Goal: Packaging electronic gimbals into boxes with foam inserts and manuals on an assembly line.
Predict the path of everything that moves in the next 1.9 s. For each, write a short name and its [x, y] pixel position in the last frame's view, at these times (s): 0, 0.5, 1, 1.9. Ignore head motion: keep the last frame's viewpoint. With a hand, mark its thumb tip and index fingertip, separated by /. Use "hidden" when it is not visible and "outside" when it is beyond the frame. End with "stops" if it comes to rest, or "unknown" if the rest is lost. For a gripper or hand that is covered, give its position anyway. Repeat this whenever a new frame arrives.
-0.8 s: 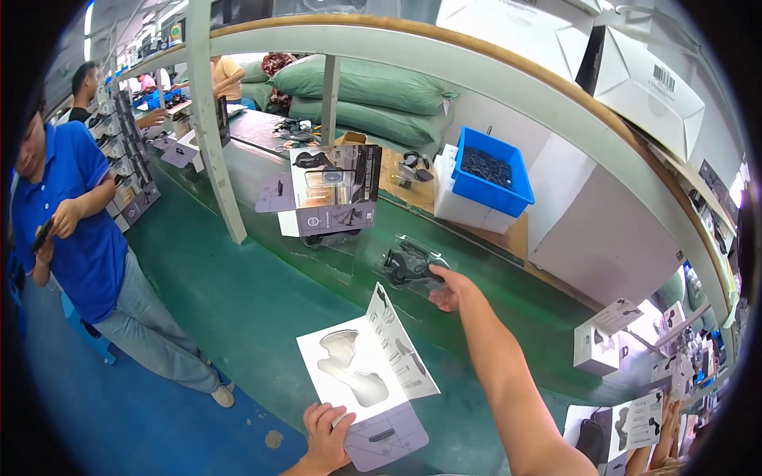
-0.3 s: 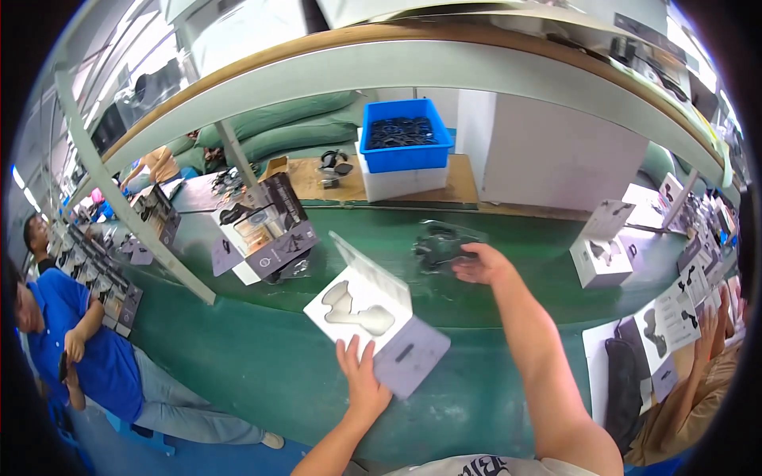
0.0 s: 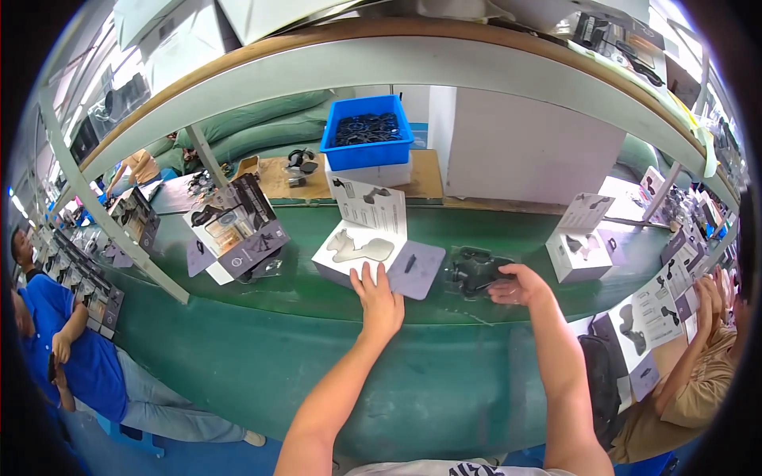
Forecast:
open white and purple product box: [364, 250] [356, 249] [349, 244] [401, 263]
black gimbal in clear plastic tray: [476, 273] [428, 273] [415, 270] [397, 261]
left hand: [392, 295]/[383, 270] [383, 289]/[376, 268] [334, 234]/[319, 226] [362, 261]/[354, 248]
right hand: [501, 268]/[493, 276] [439, 265]/[431, 272] [419, 264]/[409, 267] [432, 252]/[418, 243]

